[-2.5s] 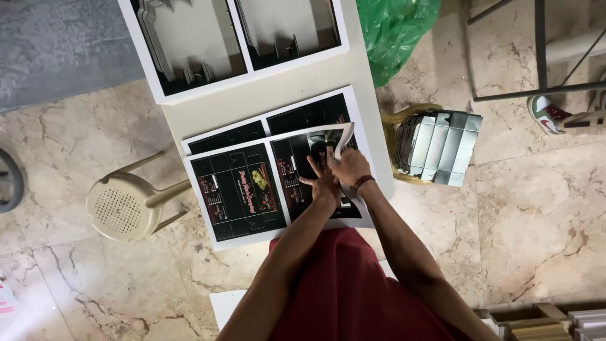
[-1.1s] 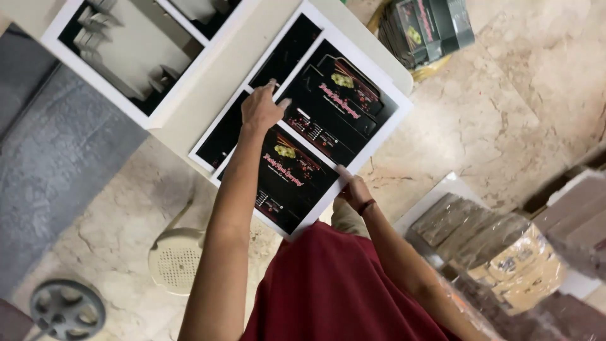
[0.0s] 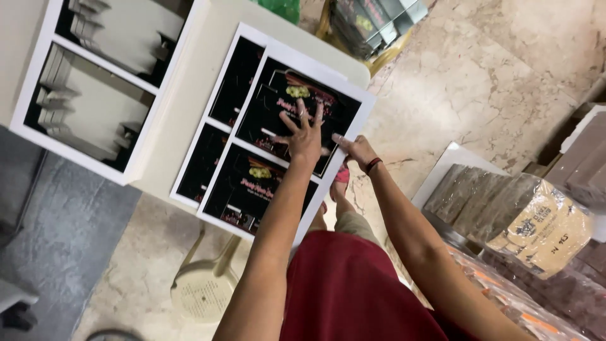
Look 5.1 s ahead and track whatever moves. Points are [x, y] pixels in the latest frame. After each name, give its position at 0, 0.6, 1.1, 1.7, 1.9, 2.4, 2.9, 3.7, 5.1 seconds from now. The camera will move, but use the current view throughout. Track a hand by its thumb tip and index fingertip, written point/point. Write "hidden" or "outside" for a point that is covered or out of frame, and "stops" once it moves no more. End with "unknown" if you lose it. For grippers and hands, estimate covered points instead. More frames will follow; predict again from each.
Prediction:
left hand: [325, 151]/[321, 106] [335, 130]/[311, 91] [329, 127]/[314, 91] [329, 126]/[314, 90] [325, 129]/[312, 92] [319, 132]/[317, 101] [227, 179]/[214, 174] [283, 240]/[276, 198] [303, 193]/[272, 164]
right hand: [334, 138]/[340, 150] [333, 143]/[338, 150] [328, 130]/[331, 139] [331, 131]/[329, 138] [332, 133]/[342, 144] [331, 134]/[340, 142] [303, 212]/[307, 211] [292, 244]/[290, 246] [312, 195]/[314, 204]

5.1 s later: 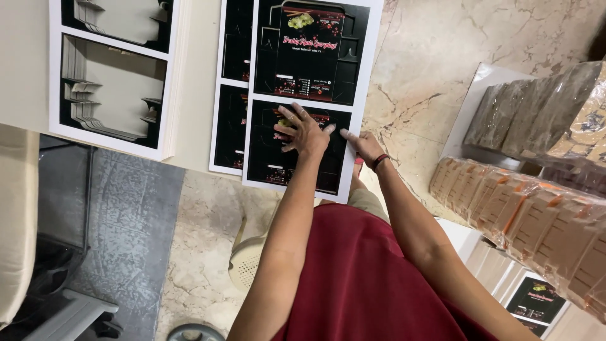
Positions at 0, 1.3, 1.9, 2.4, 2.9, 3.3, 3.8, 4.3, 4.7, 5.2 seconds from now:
stack of black printed die-cut sheets with white borders: [303, 102] [301, 104] [300, 104] [303, 104] [304, 104] [301, 104] [298, 100] [300, 100] [316, 118] [320, 127]
left hand: [332, 128]/[293, 105] [337, 144]/[300, 112] [327, 141]/[303, 107] [324, 156]/[324, 128] [331, 128]/[290, 103] [323, 142]/[290, 113] [322, 141]/[291, 116] [277, 110]/[266, 98] [274, 91]/[259, 80] [267, 156]/[268, 151]
right hand: [342, 133]/[345, 143] [334, 152]/[341, 152] [331, 143]/[339, 151] [335, 142]/[345, 150] [327, 144]/[338, 143] [333, 145]/[344, 143] [323, 140]/[327, 134] [341, 132]/[352, 142] [356, 116]/[363, 112] [389, 106]/[391, 95]

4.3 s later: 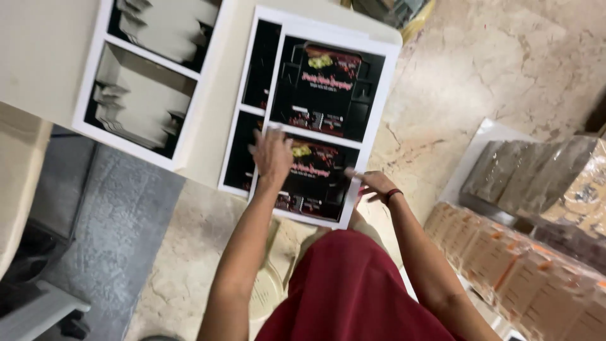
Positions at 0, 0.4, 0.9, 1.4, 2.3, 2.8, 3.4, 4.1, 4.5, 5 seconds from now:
stack of black printed die-cut sheets with white borders: [314, 134] [325, 151] [336, 152] [308, 151] [298, 153] [294, 151] [308, 155] stops
left hand: [291, 141]/[282, 128] [291, 123]/[278, 110] [278, 186]/[278, 181] [344, 202]/[331, 191] [368, 98]/[323, 85] [359, 102]/[319, 86] [365, 148]/[359, 101] [343, 144]/[369, 118] [347, 134]/[369, 113] [345, 138]/[360, 113]
right hand: [349, 170]/[357, 180] [364, 156]/[371, 152] [399, 157]/[401, 147] [277, 116]/[273, 85] [372, 103]/[386, 101] [387, 94]/[401, 101] [366, 143]/[374, 161] [358, 138]/[369, 150] [362, 137]/[367, 152] [346, 131]/[349, 130]

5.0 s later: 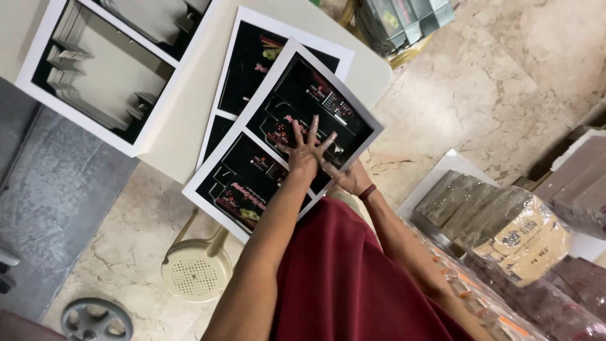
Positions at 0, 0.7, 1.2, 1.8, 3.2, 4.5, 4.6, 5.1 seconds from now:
stack of black printed die-cut sheets with white borders: [279, 161] [280, 154] [274, 154] [274, 153] [270, 163] [276, 132] [271, 126] [273, 119]
bunch of black printed box blanks: hidden hidden hidden [349, 103] outside stops
left hand: [317, 157]/[336, 136] [334, 162]/[327, 130] [362, 156]/[350, 158] [350, 168]/[339, 169] [304, 231]/[279, 244] [289, 241]/[286, 231] [287, 234]/[287, 227] [284, 211]/[285, 211]
right hand: [318, 159]/[321, 156] [364, 114]/[371, 116] [364, 117]/[355, 127] [371, 99]/[373, 104] [429, 66]/[430, 65] [308, 122]/[313, 97] [323, 100]/[321, 99] [317, 81]/[331, 70]

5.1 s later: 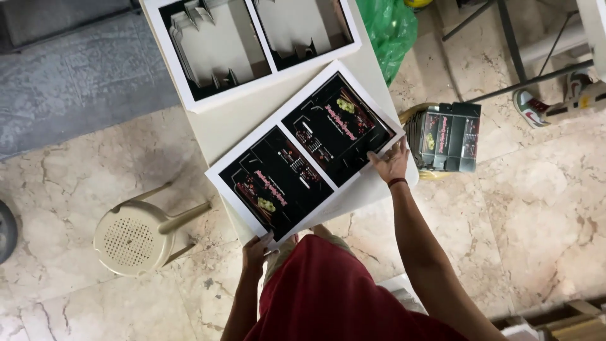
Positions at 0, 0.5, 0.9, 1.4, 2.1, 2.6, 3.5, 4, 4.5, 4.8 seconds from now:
stack of black printed die-cut sheets with white borders: [308, 156] [304, 171] [305, 161] [312, 189] [306, 187] [314, 189] [318, 191] stops
left hand: [273, 233]/[272, 234] [248, 239]/[248, 238] [263, 243]/[256, 244] [233, 245]/[224, 237] [305, 223]/[271, 188] [277, 236]/[292, 205] [282, 242]/[306, 214] [276, 236]/[306, 213] [285, 244]/[306, 217] [285, 230]/[304, 211]
right hand: [365, 153]/[378, 152] [365, 184]/[368, 179] [373, 162]/[393, 152] [364, 228]/[363, 228] [307, 231]/[303, 235] [313, 238]/[301, 250] [286, 240]/[282, 250] [287, 237]/[285, 253] [289, 245]/[289, 245] [288, 234]/[298, 234]

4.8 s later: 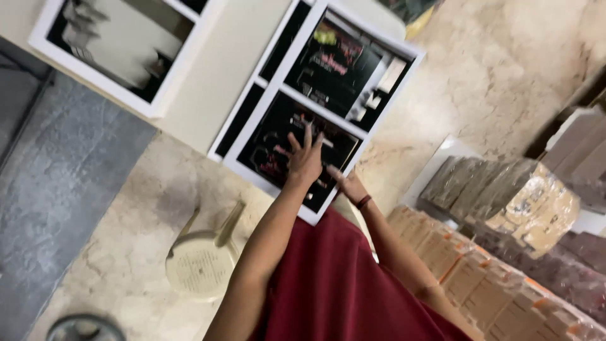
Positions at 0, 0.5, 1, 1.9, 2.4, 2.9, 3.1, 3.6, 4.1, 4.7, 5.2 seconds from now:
white cut-out paper frame: hidden [349, 77] [330, 73] [332, 70] [350, 79] hidden hidden hidden hidden hidden hidden
left hand: [316, 163]/[320, 135] [295, 194]/[260, 193] [342, 187]/[351, 195] [334, 177]/[338, 180] [336, 209]/[323, 208] [310, 201]/[285, 209] [332, 188]/[287, 199] [334, 199]/[321, 187] [301, 182]/[274, 195] [299, 189]/[276, 200] [283, 189]/[261, 195]
right hand: [321, 160]/[329, 159] [402, 95]/[406, 102] [412, 72]/[408, 94] outside outside [400, 45]/[398, 39] [394, 69]/[397, 47] [398, 61]/[394, 45] [392, 58]/[400, 44] [385, 56]/[394, 43] [394, 23]/[400, 12]

